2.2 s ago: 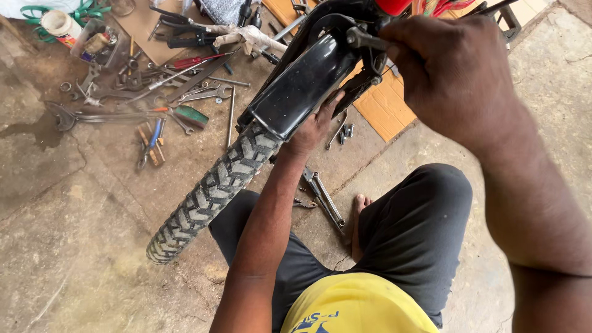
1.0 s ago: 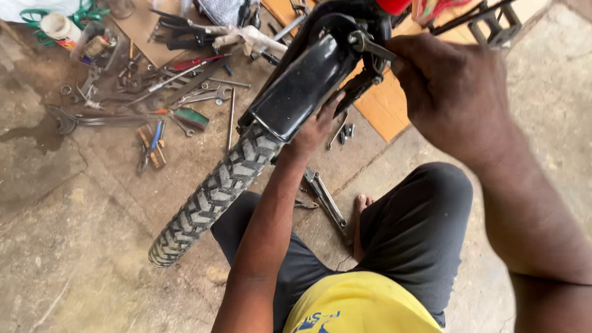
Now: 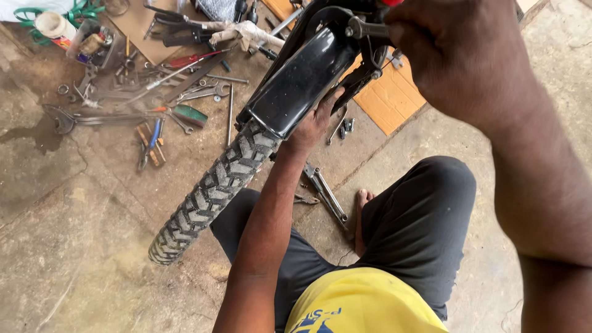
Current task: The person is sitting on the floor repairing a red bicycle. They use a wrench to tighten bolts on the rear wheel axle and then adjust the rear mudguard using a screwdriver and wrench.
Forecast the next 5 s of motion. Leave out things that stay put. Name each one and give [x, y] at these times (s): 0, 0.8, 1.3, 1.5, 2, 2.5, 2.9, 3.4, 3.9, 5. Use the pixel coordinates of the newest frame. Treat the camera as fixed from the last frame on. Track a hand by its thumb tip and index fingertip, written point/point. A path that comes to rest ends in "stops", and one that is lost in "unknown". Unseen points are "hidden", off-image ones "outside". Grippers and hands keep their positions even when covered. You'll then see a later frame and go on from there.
small steel open-end wrench: [372, 30] [365, 32] [378, 46] [370, 29] [364, 85] [368, 34] [363, 49] [370, 54] [352, 27] hidden
bicycle wheel with black fork and mudguard: [257, 142] [251, 148] [253, 141] [253, 141] [251, 149] [251, 144] [247, 152] [240, 135] [240, 139] [244, 144]
left hand: [340, 95]/[333, 83] [339, 99]/[334, 86] [336, 96]/[325, 87] [335, 94]/[329, 84] [335, 99]/[331, 85] [339, 93]/[333, 83] [336, 97]/[331, 88] [331, 92]/[311, 70] [326, 92]/[316, 80] [332, 96]/[321, 79]
right hand: [395, 33]/[397, 29] [396, 45]/[397, 41] [414, 72]/[405, 65] [400, 34]/[395, 32] [373, 101]/[372, 78] [399, 46]/[388, 42] [376, 63]/[371, 59] [387, 88]/[384, 67] [389, 24]/[384, 29] unknown

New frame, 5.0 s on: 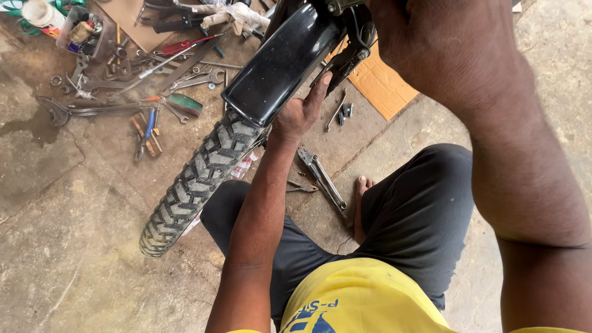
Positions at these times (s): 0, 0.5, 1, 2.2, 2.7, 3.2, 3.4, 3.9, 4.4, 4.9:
small steel open-end wrench: hidden hidden [350, 3] hidden [349, 118] hidden hidden hidden [366, 99] [348, 107]
bicycle wheel with black fork and mudguard: [239, 130] [235, 132] [233, 136] [218, 145] [223, 142] [260, 157] [257, 156] [256, 135] [225, 136] [225, 136]
small black brake pad: [341, 117] [341, 117] [341, 117] hidden hidden hidden hidden hidden [354, 107] [326, 119]
left hand: [330, 76]/[318, 58] [326, 78]/[319, 65] [327, 82]/[305, 61] [326, 117]/[287, 89] [327, 106]/[300, 73] [346, 116]/[337, 111] [344, 122]/[339, 121] [351, 120]/[340, 111] [358, 123]/[351, 92] [330, 127]/[324, 111]

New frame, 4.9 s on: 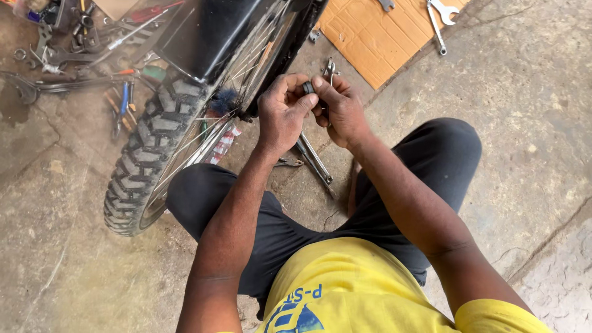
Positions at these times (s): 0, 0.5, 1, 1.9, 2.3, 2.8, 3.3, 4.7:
small steel open-end wrench: [330, 76] [332, 97] [325, 103] [330, 98] [328, 109] [324, 110] hidden hidden
bicycle wheel with black fork and mudguard: [205, 97] [205, 97] [205, 97] [205, 97] [205, 97] [205, 97] [205, 97] [277, 88]
small black brake pad: [309, 88] [304, 86] [304, 89] [303, 83] [307, 86] [312, 89] [64, 222] hidden
left hand: [313, 96]/[307, 80] [304, 95]/[300, 85] [308, 93]/[303, 78] [309, 93]/[302, 75] [313, 92]/[305, 71] [315, 97]/[309, 74] [99, 225]/[46, 211] outside
right hand: [318, 78]/[314, 84] [317, 98]/[309, 88] [320, 82]/[310, 86] [315, 81]/[306, 90] [317, 80]/[310, 87] [319, 86]/[306, 88] [246, 180]/[246, 177] [332, 124]/[328, 113]

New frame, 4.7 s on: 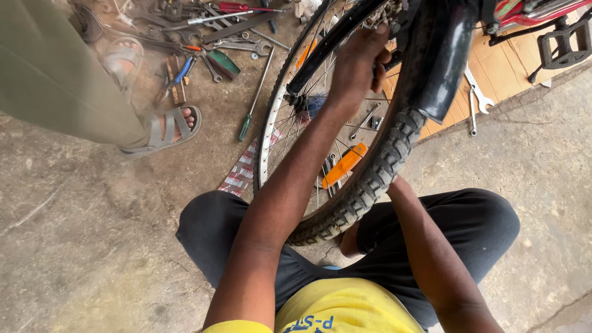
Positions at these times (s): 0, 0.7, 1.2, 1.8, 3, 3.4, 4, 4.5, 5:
bicycle wheel with black fork and mudguard: [342, 116] [342, 116] [330, 105] [330, 105] [331, 125] [328, 118] [328, 119] [323, 117] [323, 118]
small black brake pad: hidden hidden hidden [405, 174] hidden hidden hidden [360, 69] [358, 61]
left hand: [382, 33]/[388, 42] [374, 40]/[382, 41] [420, 171]/[429, 170] [416, 145]/[429, 142] [384, 62]/[388, 16] [382, 70]/[386, 21] [379, 59]/[387, 25] [362, 36]/[375, 31] [349, 31]/[368, 32]
right hand: [355, 166]/[354, 155] [354, 158]/[354, 154] [459, 238]/[453, 229] [464, 139]/[454, 118] [367, 73]/[391, 76] [370, 70]/[393, 53] [386, 18]/[389, 4] [345, 53]/[329, 44] [362, 29]/[381, 13]

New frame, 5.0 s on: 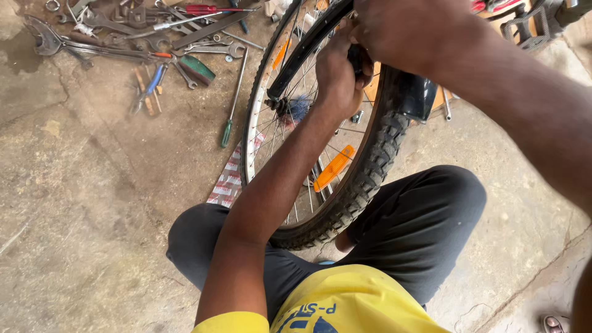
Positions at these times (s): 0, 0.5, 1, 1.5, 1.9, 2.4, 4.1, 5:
small steel open-end wrench: hidden hidden hidden [343, 79] hidden hidden hidden [340, 39]
bicycle wheel with black fork and mudguard: [322, 118] [328, 114] [330, 114] [335, 121] [337, 121] [337, 113] stops
small black brake pad: [356, 58] [363, 54] [361, 62] [360, 62] [360, 61] [329, 44] hidden hidden
left hand: [346, 28]/[365, 28] [345, 20]/[373, 36] [331, 21]/[369, 45] [326, 36]/[364, 33] [341, 32]/[368, 41] [295, 8]/[343, 4] [312, 12]/outside [294, 7]/outside
right hand: [365, 28]/[385, 10] [385, 43]/[393, 15] [368, 44]/[383, 23] [363, 65]/[365, 53] [380, 50]/[386, 35] unknown

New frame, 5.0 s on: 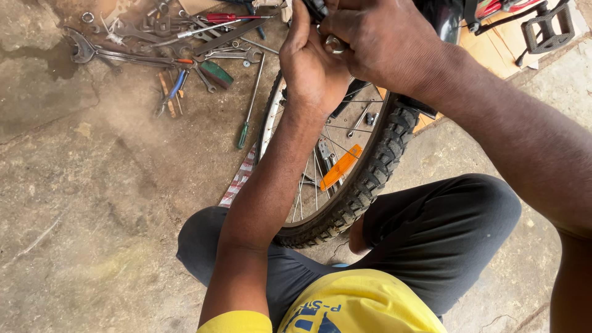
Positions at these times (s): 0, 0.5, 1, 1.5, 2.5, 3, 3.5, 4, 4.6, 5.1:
small steel open-end wrench: [335, 43] [325, 46] [397, 76] [459, 101] [374, 77] [344, 55] [331, 52] [347, 17] [327, 58] [322, 59]
bicycle wheel with black fork and mudguard: [335, 111] [335, 111] [320, 104] [324, 90] [308, 93] [306, 94] [307, 97] stops
left hand: [293, 16]/outside [288, 18]/[316, 10] [342, 54]/[346, 50] [358, 58]/[364, 44] [355, 68]/[365, 44] [356, 71]/[361, 42] [356, 70]/[358, 46] [354, 75]/[359, 50] [353, 80]/[355, 59] [346, 76]/[349, 64]
right hand: [328, 57]/[329, 36] [325, 47]/[329, 34] [471, 29]/[453, 55] [452, 73]/[442, 82] [365, 58]/[370, 60] [354, 56]/[352, 40] [340, 42]/[341, 38] [337, 23]/[338, 16] [341, 47]/[334, 35] [339, 42]/[340, 34]

